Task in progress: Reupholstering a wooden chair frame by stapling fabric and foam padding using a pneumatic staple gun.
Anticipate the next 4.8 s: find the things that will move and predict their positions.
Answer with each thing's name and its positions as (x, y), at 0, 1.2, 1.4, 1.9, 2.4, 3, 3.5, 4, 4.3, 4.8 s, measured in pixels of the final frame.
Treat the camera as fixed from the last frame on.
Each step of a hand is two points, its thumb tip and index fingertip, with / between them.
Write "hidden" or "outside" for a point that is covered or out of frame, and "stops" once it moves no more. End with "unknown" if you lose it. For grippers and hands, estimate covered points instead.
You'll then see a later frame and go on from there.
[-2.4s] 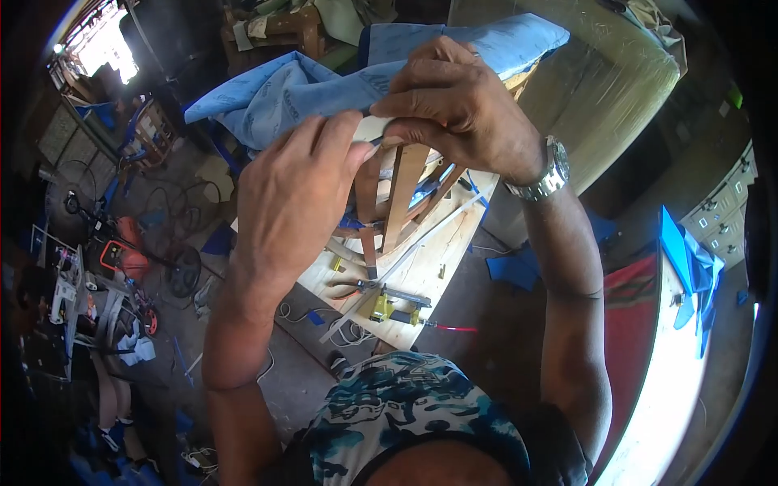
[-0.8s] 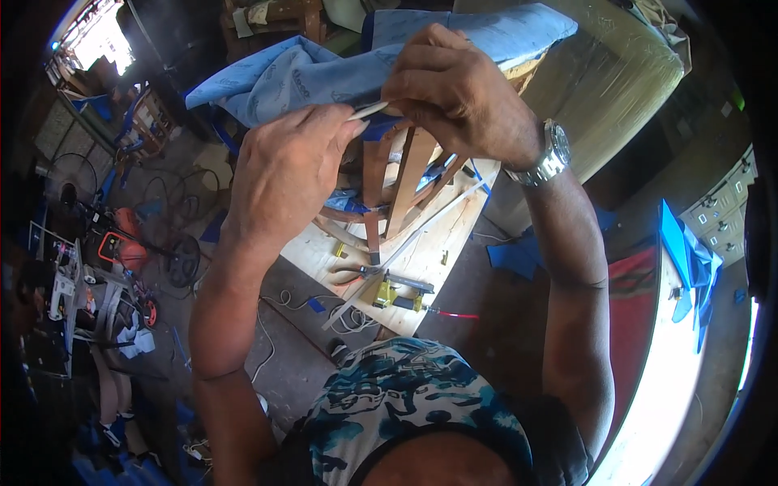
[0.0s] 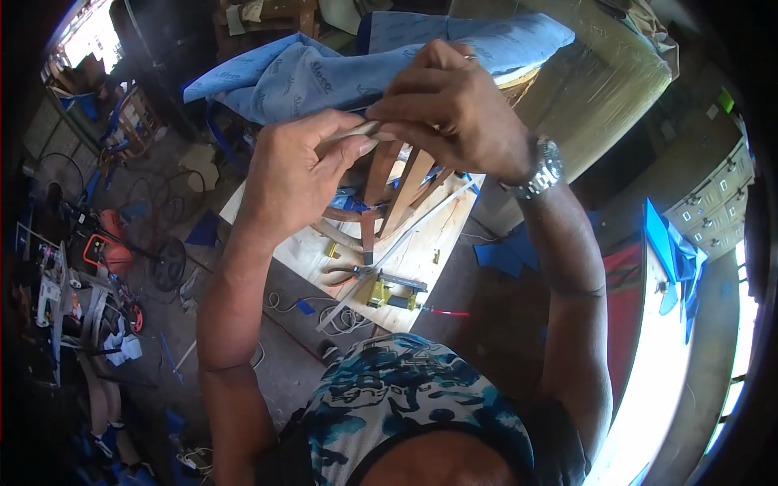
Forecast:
yellow-green pneumatic staple gun: (387, 290) (387, 290) (387, 290) (387, 290) (387, 290) (387, 290) (387, 290) (369, 296) (381, 300) (555, 211)
long white tack strip: (355, 131) (420, 118) (462, 109) (497, 85) (496, 79) (482, 80) (471, 66) (459, 41) (487, 64) (490, 70)
left hand: (361, 144)/(360, 126) (339, 152)/(338, 143) (404, 148)/(408, 122) (479, 98)/(451, 103) (481, 89)/(448, 82) (462, 86)/(446, 86) (438, 79)/(422, 93) (433, 71)/(413, 91) (454, 75)/(439, 77) (454, 82)/(438, 86)
right hand: (394, 132)/(381, 110) (499, 121)/(499, 98) (514, 103)/(518, 81) (521, 81)/(527, 54) (521, 76)/(522, 36) (504, 76)/(523, 35) (446, 203)/(452, 200) (370, 304)/(371, 298) (380, 312)/(388, 308) (538, 242)/(532, 233)

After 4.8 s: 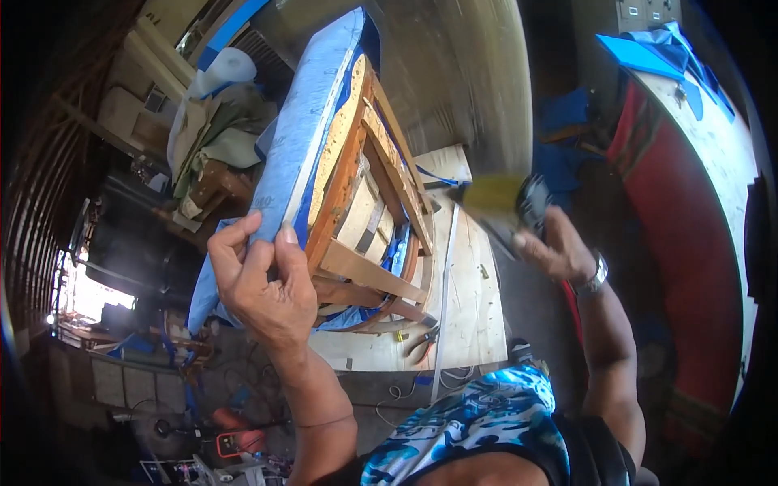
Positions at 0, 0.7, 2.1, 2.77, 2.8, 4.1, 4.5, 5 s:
yellow-green pneumatic staple gun: (501, 204) (408, 123) (398, 149) (407, 170) (409, 171) (399, 197) (400, 217) (372, 240)
long white tack strip: (301, 180) (303, 185) (300, 196) (300, 199) (301, 199) (297, 208) (291, 215) (290, 222)
left hand: (284, 234)/(280, 247) (282, 240)/(279, 252) (283, 236)/(283, 240) (285, 238)/(282, 246) (285, 237)/(282, 244) (287, 233)/(283, 244) (286, 242)/(281, 255) (283, 245)/(282, 264)
right hand: (512, 245)/(508, 230) (431, 199)/(415, 170) (428, 223)/(410, 183) (423, 250)/(412, 203) (421, 252)/(412, 206) (415, 279)/(406, 230) (414, 270)/(409, 222) (405, 292)/(400, 241)

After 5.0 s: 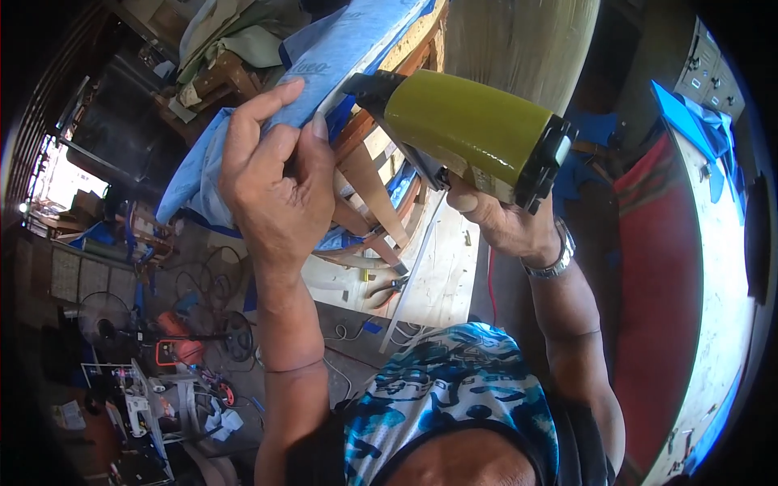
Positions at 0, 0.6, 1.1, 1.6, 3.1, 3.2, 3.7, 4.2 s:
yellow-green pneumatic staple gun: (464, 131) (462, 141) (494, 173) (448, 148) (446, 207) (446, 203) (433, 161) (404, 159)
long white tack strip: (332, 101) (332, 98) (329, 104) (322, 111) (315, 134) (309, 136) (309, 136) (297, 139)
left hand: (314, 123)/(304, 146) (318, 119)/(312, 126) (314, 136)/(300, 144) (306, 132)/(294, 149) (313, 168)/(296, 176) (306, 170)/(289, 177) (297, 167)/(291, 170) (287, 169)/(284, 179)
right hand: (444, 214)/(447, 161) (434, 215)/(436, 180) (477, 259)/(475, 189) (429, 248)/(433, 173) (426, 274)/(438, 235) (422, 276)/(437, 235) (408, 247)/(418, 179) (391, 238)/(410, 183)

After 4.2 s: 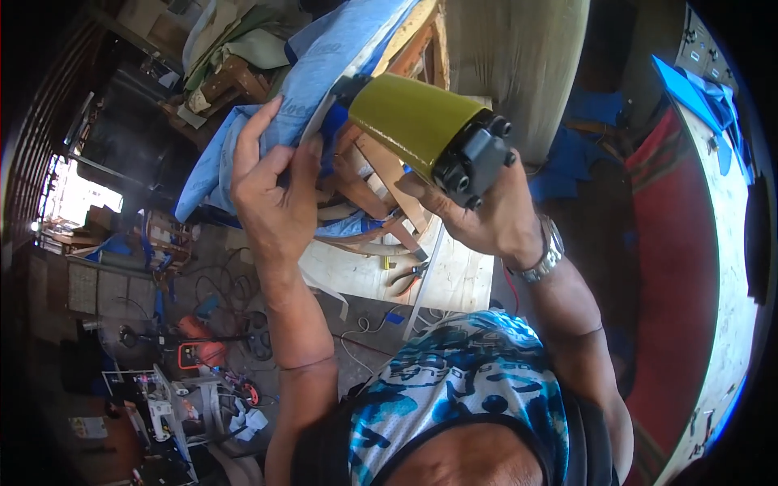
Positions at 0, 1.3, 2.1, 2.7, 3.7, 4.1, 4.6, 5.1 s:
yellow-green pneumatic staple gun: (419, 128) (650, 452) outside outside outside outside outside outside
long white tack strip: (319, 117) hidden hidden hidden hidden hidden (113, 444) (113, 444)
left hand: (311, 144)/(307, 155) (663, 384)/(667, 378) outside outside (697, 432)/(695, 429) (667, 449)/(671, 448) (669, 452)/(672, 451) outside
right hand: (413, 199)/(426, 151) (644, 458)/(636, 451) outside outside outside unknown

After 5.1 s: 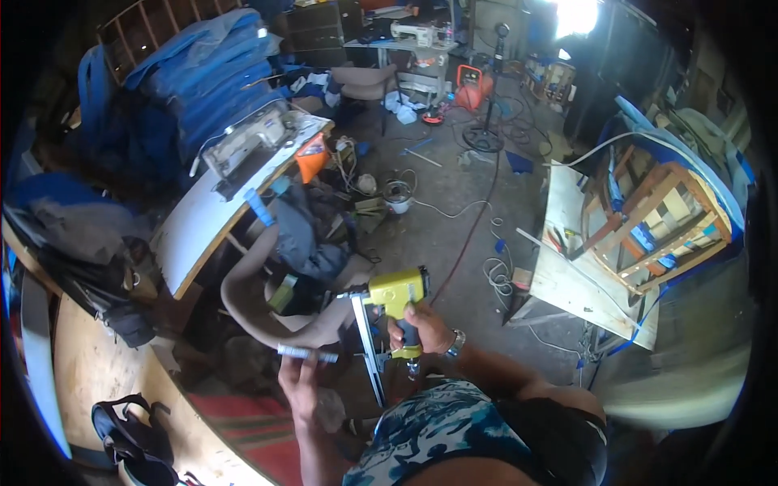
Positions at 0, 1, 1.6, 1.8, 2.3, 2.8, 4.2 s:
yellow-green pneumatic staple gun: (394, 299) (566, 200) (633, 241) (643, 234) (611, 212) (615, 216) (676, 201)
long white tack strip: (626, 135) (626, 135) (626, 135) (626, 135) (626, 135) (626, 135) (668, 152)
silver strip of staples: (308, 354) (535, 138) hidden hidden hidden hidden hidden
left hand: (310, 356)/(307, 347) (531, 162)/(532, 156) (565, 194)/(572, 192) (570, 196)/(579, 195) (590, 197)/(590, 201) (605, 209)/(612, 212) (663, 170)/(659, 171)
right hand: (407, 308)/(384, 311) (581, 211)/(548, 200) (639, 261)/(619, 237) (646, 261)/(631, 237) (606, 190)/(607, 205) (605, 185)/(618, 203) (660, 192)/(669, 205)

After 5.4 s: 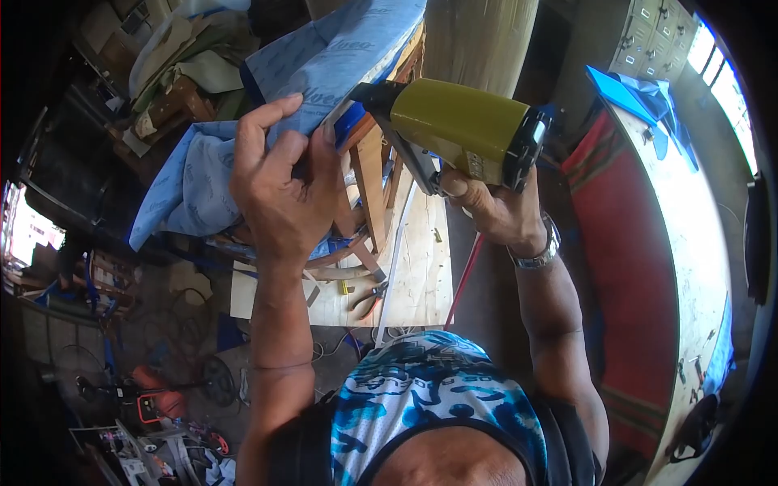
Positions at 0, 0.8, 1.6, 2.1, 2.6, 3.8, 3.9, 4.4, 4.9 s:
yellow-green pneumatic staple gun: (459, 129) (459, 161) (454, 159) (431, 160) (440, 205) (420, 213) (420, 215) (413, 211) (386, 215)
long white tack strip: (337, 112) (328, 143) (294, 147) (301, 153) (289, 186) (268, 188) (263, 194) (253, 194) (256, 200)
left hand: (324, 133)/(310, 152) (324, 157)/(308, 161) (316, 159)/(305, 165) (317, 159)/(307, 168) (303, 185)/(291, 189) (292, 183)/(285, 189) stops
right hand: (442, 193)/(442, 144) (437, 233)/(440, 185) (417, 228)/(431, 166) (410, 227)/(412, 181) (413, 279)/(418, 211) (391, 270)/(401, 232) (391, 271)/(401, 235) (383, 272)/(396, 239) (365, 264)/(378, 215)

